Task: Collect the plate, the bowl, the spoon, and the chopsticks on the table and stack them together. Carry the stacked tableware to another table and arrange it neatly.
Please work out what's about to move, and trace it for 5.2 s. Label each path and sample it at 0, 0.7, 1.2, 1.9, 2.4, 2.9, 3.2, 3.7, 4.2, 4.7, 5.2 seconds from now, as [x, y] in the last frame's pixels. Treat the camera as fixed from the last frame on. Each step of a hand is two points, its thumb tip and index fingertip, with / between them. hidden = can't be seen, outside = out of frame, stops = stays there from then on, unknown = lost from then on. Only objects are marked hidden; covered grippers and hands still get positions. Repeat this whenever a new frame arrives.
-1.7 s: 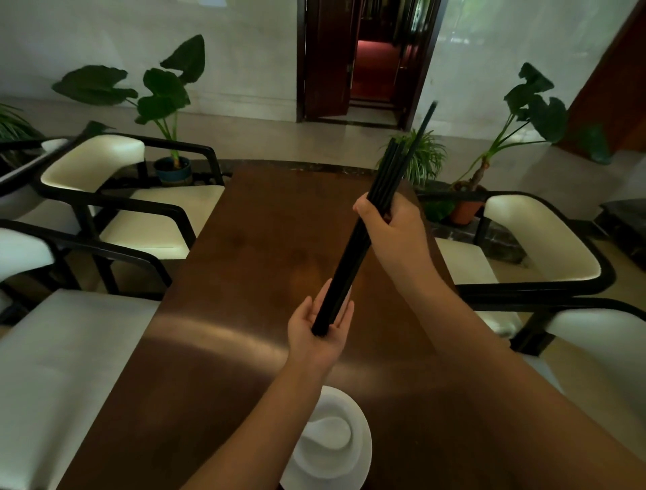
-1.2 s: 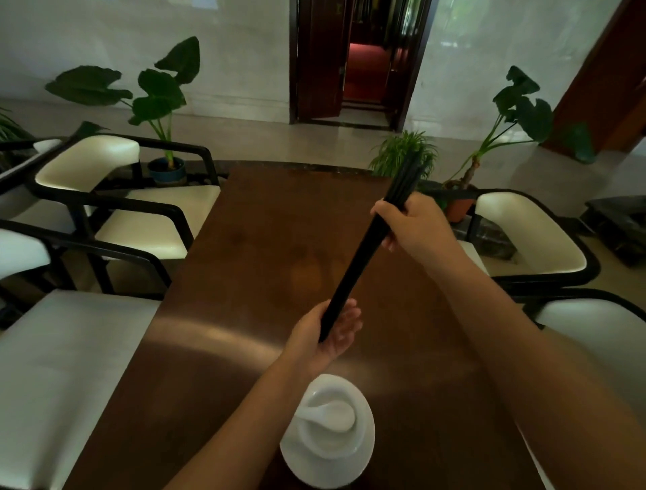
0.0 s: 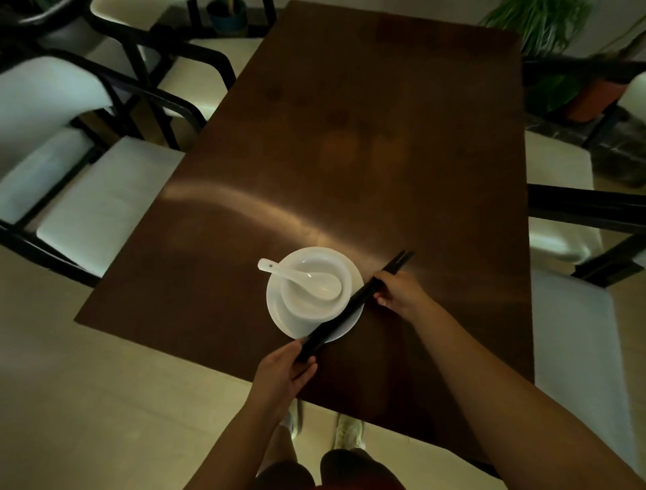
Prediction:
bundle of black chopsticks: [354, 305] [340, 315] [338, 316] [342, 314] [345, 317] [372, 354] [425, 427] outside outside hidden hidden
white ceramic spoon: [304, 280] [304, 280] [304, 280] [304, 280] [303, 278] [341, 302] [407, 366] outside outside hidden hidden
small white bowl: [316, 287] [316, 287] [316, 287] [316, 287] [316, 289] [353, 316] [419, 386] outside hidden hidden hidden
white plate: [314, 295] [314, 295] [314, 295] [314, 295] [313, 295] [346, 320] [404, 383] outside outside hidden hidden
left hand: [298, 344]/[309, 339] [281, 361]/[292, 351] [282, 360]/[291, 360] [250, 278]/[257, 274] [283, 271]/[292, 271] [319, 288]/[327, 291] [371, 333]/[379, 333] outside outside unknown
right hand: [372, 275]/[374, 279] [365, 275]/[364, 284] [370, 273]/[366, 283] [354, 318]/[354, 312] [351, 322]/[353, 312] [386, 361]/[388, 349] [441, 437]/[442, 425] outside outside unknown

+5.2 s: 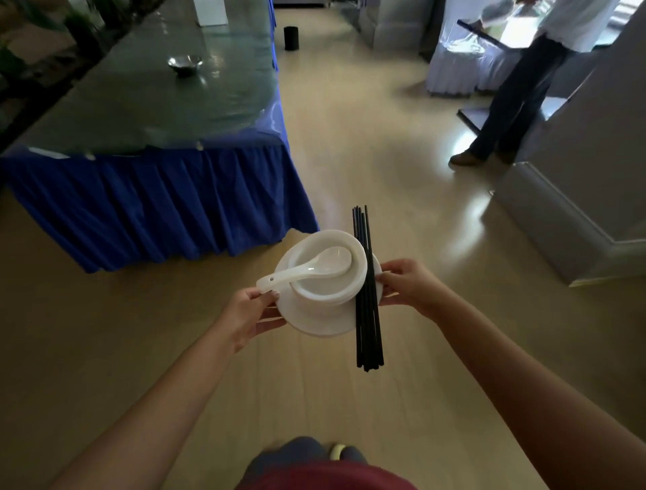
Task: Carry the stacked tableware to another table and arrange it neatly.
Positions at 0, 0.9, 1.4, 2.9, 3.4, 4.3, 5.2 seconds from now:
bundle of black chopsticks: [366, 288] [361, 126] [326, 83] [246, 88] [244, 92] [246, 89] [207, 69]
white ceramic spoon: [309, 269] [331, 100] [304, 63] [239, 80] stops
small white bowl: [328, 268] [340, 107] [309, 70] [240, 87] [238, 93] stops
white plate: [328, 286] [339, 123] [310, 85] [243, 99] [239, 103] stops
left hand: [276, 292]/[280, 290] [310, 119]/[314, 119] [291, 88]/[296, 84] [242, 94]/[239, 93] [243, 105]/[240, 109] [263, 83]/[264, 85] [231, 71]/[229, 66]
right hand: [375, 277]/[367, 278] [364, 112]/[360, 115] [329, 71]/[326, 72] [245, 85]/[242, 88] [237, 83]/[238, 88] [223, 79]/[223, 76] [181, 56]/[179, 52]

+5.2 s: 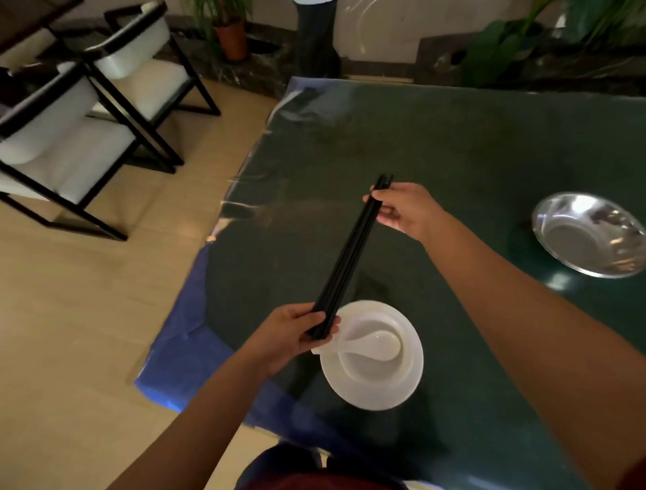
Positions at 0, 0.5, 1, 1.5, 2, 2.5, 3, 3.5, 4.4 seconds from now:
bundle of black chopsticks: [350, 257] [295, 210] [289, 205] stops
left hand: [323, 315]/[337, 311] [280, 251]/[282, 242] [271, 249]/[266, 233] [275, 264]/[273, 234] [281, 260]/[287, 241] [272, 251]/[281, 231] [272, 253]/[281, 234] [278, 252]/[283, 243] [329, 343]/[333, 349]
right hand: [372, 197]/[371, 191] [308, 169]/[307, 166] [300, 170]/[299, 168] [302, 185]/[311, 182] [280, 191]/[298, 180] [286, 189]/[291, 172] [289, 195]/[292, 177] [290, 195]/[294, 179] [390, 351]/[381, 339]

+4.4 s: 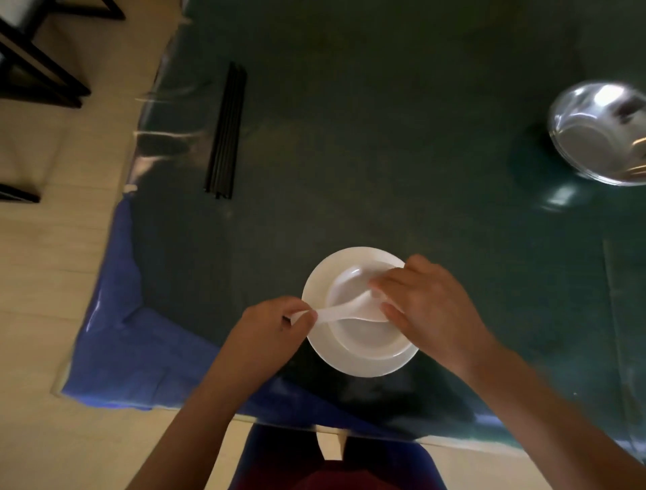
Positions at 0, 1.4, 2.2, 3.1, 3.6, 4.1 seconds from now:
white ceramic spoon: [345, 311] [285, 113] [295, 115] stops
small white bowl: [367, 315] [367, 315] [367, 315] [378, 296] [368, 127] [360, 122]
left hand: [311, 310]/[317, 316] [279, 142]/[282, 146] [306, 170]/[300, 143] [338, 318]/[347, 272] [336, 155]/[341, 120] [324, 157]/[330, 119]
right hand: [389, 307]/[377, 295] [292, 85]/[294, 85] [326, 114]/[325, 106] [411, 288]/[405, 247] [401, 122]/[394, 89] [397, 131]/[400, 107]

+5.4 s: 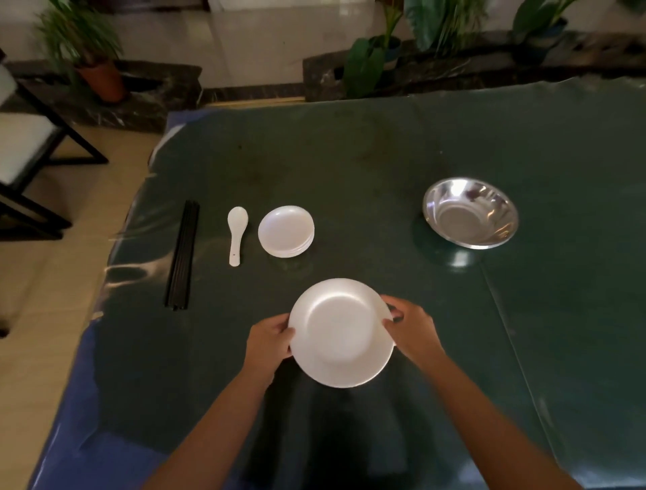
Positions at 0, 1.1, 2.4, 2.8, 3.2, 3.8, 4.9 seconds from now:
small white bowl: [287, 231] [287, 231] [287, 231] [287, 231] [286, 230] [283, 220] [270, 208]
white plate: [341, 332] [371, 248] [364, 228] [370, 223] stops
left hand: [294, 331]/[305, 319] [357, 292]/[360, 268] [343, 257]/[348, 248] [299, 274]/[298, 249] [266, 262]/[270, 254] [264, 250]/[267, 241] [230, 269]/[232, 259]
right hand: [387, 322]/[372, 299] [400, 286]/[395, 265] [384, 262]/[381, 250] [338, 257]/[333, 236] [312, 256]/[305, 249] [305, 246]/[299, 237] [236, 209]/[229, 208]

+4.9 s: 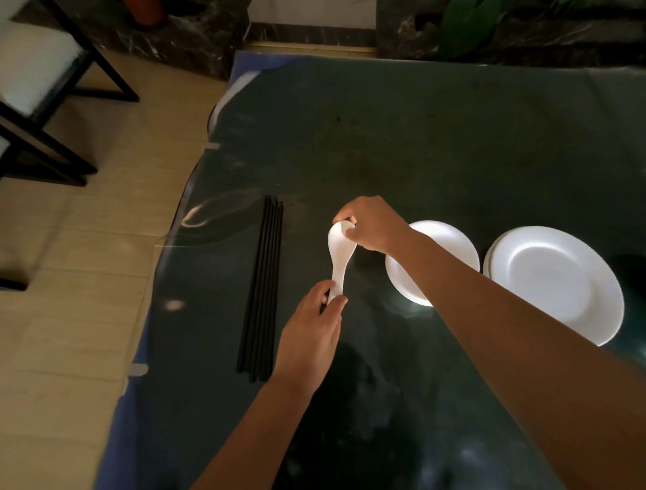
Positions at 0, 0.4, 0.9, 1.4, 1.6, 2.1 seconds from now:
bundle of black chopsticks: [263, 287] [263, 287] [266, 272] [280, 275] [285, 273] [286, 271]
white ceramic spoon: [340, 259] [332, 259] [327, 262] stops
left hand: [337, 321]/[340, 306] [323, 341]/[320, 298] [264, 386]/[276, 338] [269, 370]/[281, 341] [278, 368]/[288, 340] [287, 376]/[296, 326]
right hand: [347, 224]/[333, 217] [332, 217]/[327, 204] [255, 208]/[262, 193] [277, 205]/[283, 188] [281, 206]/[285, 188] [295, 221]/[290, 188]

